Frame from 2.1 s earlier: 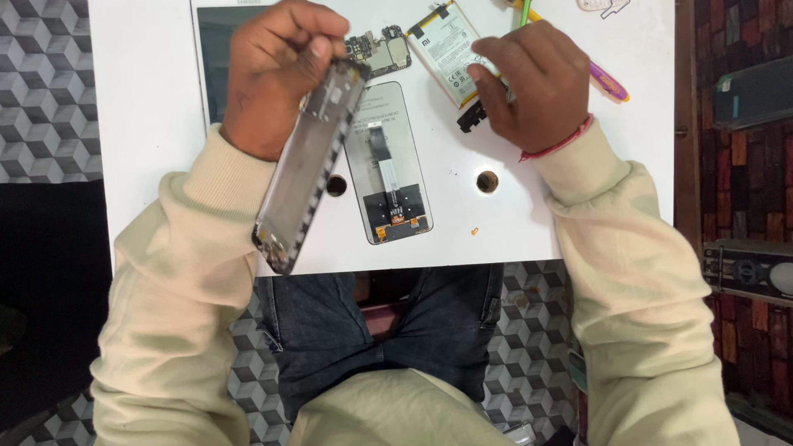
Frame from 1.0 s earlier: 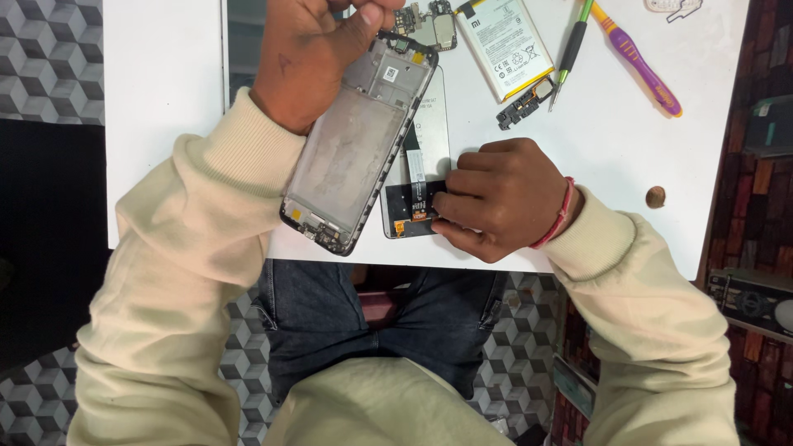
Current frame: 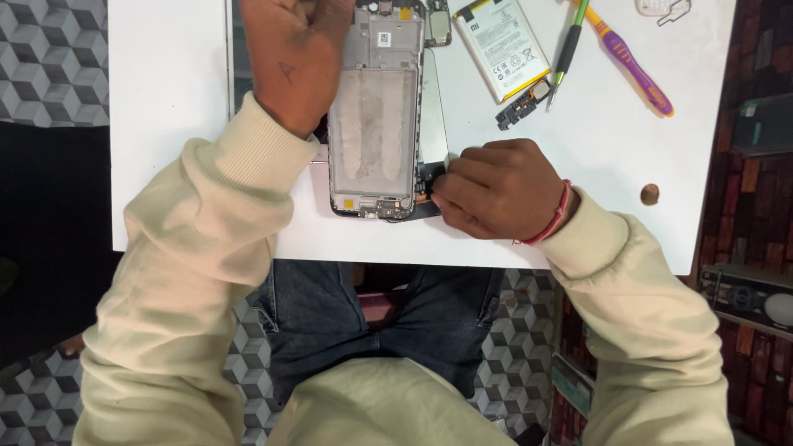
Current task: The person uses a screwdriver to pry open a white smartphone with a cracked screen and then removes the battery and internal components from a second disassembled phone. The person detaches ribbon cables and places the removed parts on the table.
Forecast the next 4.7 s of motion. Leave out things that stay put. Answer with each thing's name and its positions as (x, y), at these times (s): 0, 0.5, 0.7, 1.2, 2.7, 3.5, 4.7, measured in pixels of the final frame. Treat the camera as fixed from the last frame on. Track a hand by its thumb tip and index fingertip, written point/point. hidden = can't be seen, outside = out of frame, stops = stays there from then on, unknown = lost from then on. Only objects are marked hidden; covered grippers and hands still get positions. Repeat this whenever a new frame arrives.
grey phone mid-frame chassis: (375, 109) (376, 86) (379, 84) (397, 142) outside (442, 6) (435, 7)
phone display panel with ribbon cable: (430, 134) (429, 134) (437, 139) (451, 192) outside hidden hidden
left hand: outside/(356, 6) outside outside (354, 16)/(366, 2) (447, 50)/outside (399, 43)/(408, 31) (388, 36)/(392, 10)
right hand: (436, 197)/(449, 193) (462, 206)/(459, 188) (445, 216)/(444, 205) (467, 252)/(462, 241) (491, 74)/outside (468, 87)/(472, 21) (456, 97)/(458, 37)

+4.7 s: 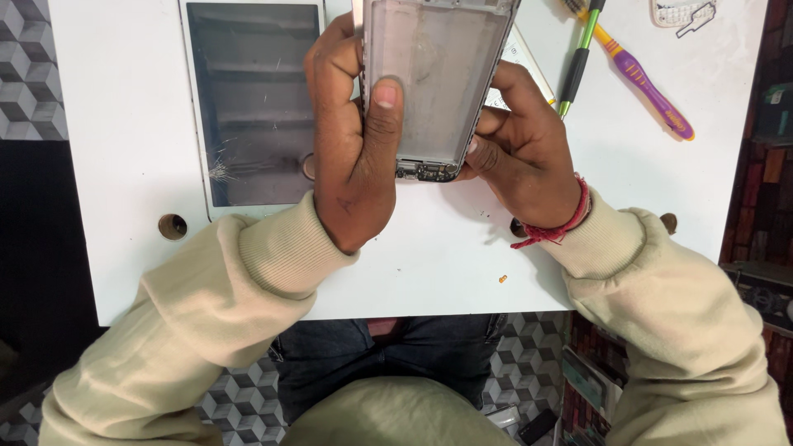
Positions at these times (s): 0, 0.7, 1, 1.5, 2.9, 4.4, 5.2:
grey phone mid-frame chassis: (436, 47) (430, 50) (436, 49) (458, 71) (445, 59) (477, 118) (304, 103)
phone display panel with ribbon cable: hidden hidden hidden hidden (528, 50) hidden (412, 93)
left hand: (385, 95)/(387, 55) (388, 97)/(389, 67) (400, 107)/(391, 69) (382, 104)/(401, 110) (388, 72)/(404, 109) (437, 133)/(417, 136) (306, 112)/(360, 116)
right hand: (462, 141)/(462, 70) (487, 133)/(463, 79) (462, 147)/(456, 84) (473, 141)/(464, 77) (475, 139)/(492, 80) (470, 145)/(469, 122) (452, 163)/(450, 154)

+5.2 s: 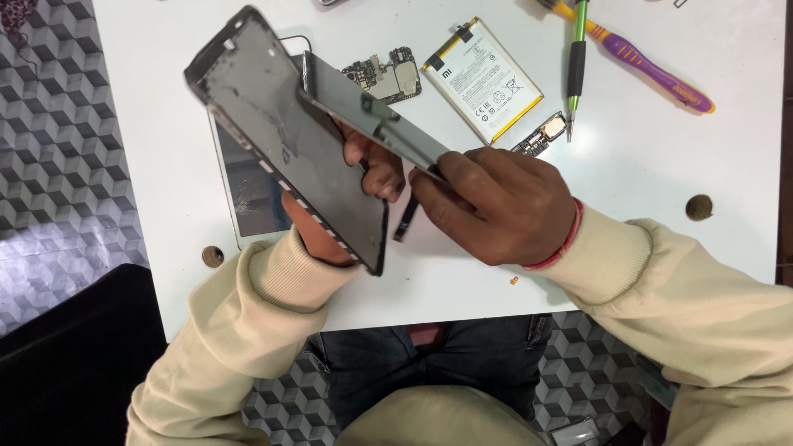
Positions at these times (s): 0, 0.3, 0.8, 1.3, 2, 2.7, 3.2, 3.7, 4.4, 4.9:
grey phone mid-frame chassis: (291, 142) (287, 140) (273, 132) (274, 131) (278, 129) (295, 129) (341, 114) (334, 113) (354, 118) (353, 115)
phone display panel with ribbon cable: (378, 121) (372, 126) (374, 130) (387, 128) (388, 131) (393, 135) (414, 152) (412, 152) hidden hidden
left hand: (292, 150)/(345, 146) (292, 135)/(343, 158) (288, 161)/(326, 152) (288, 136)/(331, 159) (289, 134)/(329, 157) (300, 137)/(335, 158) (305, 117)/(336, 88) (291, 128)/(343, 105) (308, 139)/(344, 132) (305, 132)/(345, 148)
right hand: (428, 177)/(419, 171) (412, 190)/(405, 185) (425, 180)/(419, 174) (435, 179)/(425, 167) (431, 186)/(422, 172) (435, 186)/(427, 172) (436, 185)/(426, 170) (438, 181)/(428, 176) (430, 191)/(434, 183) (443, 183)/(426, 176)

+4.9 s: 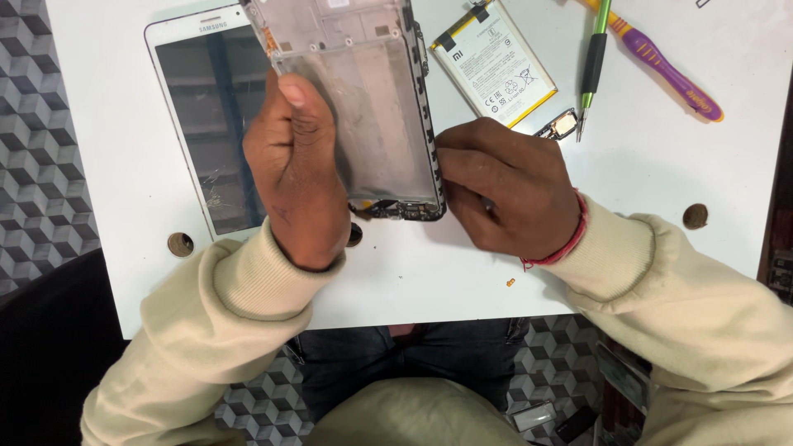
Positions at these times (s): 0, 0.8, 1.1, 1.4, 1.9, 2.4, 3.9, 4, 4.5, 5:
grey phone mid-frame chassis: (356, 84) (342, 75) (343, 78) (357, 94) (411, 138) (391, 117) (346, 92) stops
phone display panel with ribbon cable: hidden (438, 102) (433, 111) (400, 114) (353, 119) (379, 142) hidden hidden hidden hidden
left hand: (299, 101)/(341, 123) (262, 90)/(338, 61) (271, 86)/(346, 80) (306, 89)/(341, 133) (405, 125)/(411, 132) (361, 98)/(381, 132) (299, 84)/(325, 73) (301, 87)/(323, 74) (302, 85)/(307, 57) (332, 90)/(277, 31)
right hand: (449, 170)/(435, 162) (473, 145)/(440, 123) (417, 211)/(433, 139) (401, 233)/(404, 208) (461, 190)/(467, 178) (447, 211)/(464, 195) (434, 185)/(427, 166) (436, 185)/(430, 164) (432, 191)/(421, 152) (447, 175)/(439, 156)

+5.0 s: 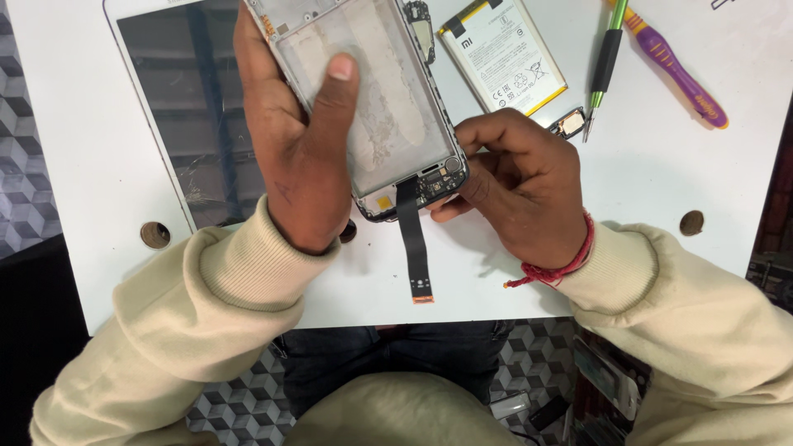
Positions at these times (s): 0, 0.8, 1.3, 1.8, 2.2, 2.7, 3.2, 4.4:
grey phone mid-frame chassis: (357, 72) (374, 77) (366, 79) (368, 75) (377, 79) (378, 69) (380, 73) (385, 74)
left hand: (345, 68)/outside (366, 106)/outside (359, 117)/outside (356, 112)/outside (368, 126)/(257, 34) (361, 123)/(255, 39) (365, 122)/(255, 23) (363, 133)/(260, 54)
right hand: (457, 165)/(449, 145) (464, 172)/(474, 123) (458, 184)/(466, 144) (460, 188)/(463, 148) (457, 190)/(463, 153) (458, 189)/(464, 154) (463, 192)/(468, 160) (465, 190)/(467, 157)

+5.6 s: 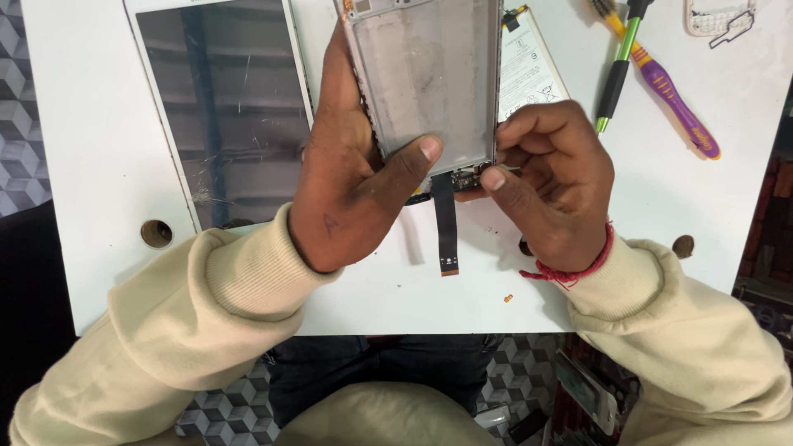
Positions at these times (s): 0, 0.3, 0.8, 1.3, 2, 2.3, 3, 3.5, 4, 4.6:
grey phone mid-frame chassis: (429, 56) (432, 59) (409, 53) (423, 58) (410, 88) (408, 80) (405, 84) (412, 101) (423, 105) (424, 79)
left hand: (434, 142)/(372, 12) (429, 144)/(360, 23) (416, 143)/(344, 30) (426, 144)/(351, 37) (425, 136)/(351, 25) (411, 133)/(341, 43) (412, 133)/(350, 33) (403, 143)/(382, 31) (405, 120)/(380, 18) (419, 115)/(373, 16)
right hand: (490, 169)/(509, 135) (487, 166)/(505, 135) (460, 177)/(471, 162) (469, 171)/(472, 169) (467, 183)/(470, 172) (463, 185)/(465, 173) (479, 184)/(453, 182) (454, 229)/(437, 198) (429, 223)/(429, 202) (479, 184)/(505, 97)

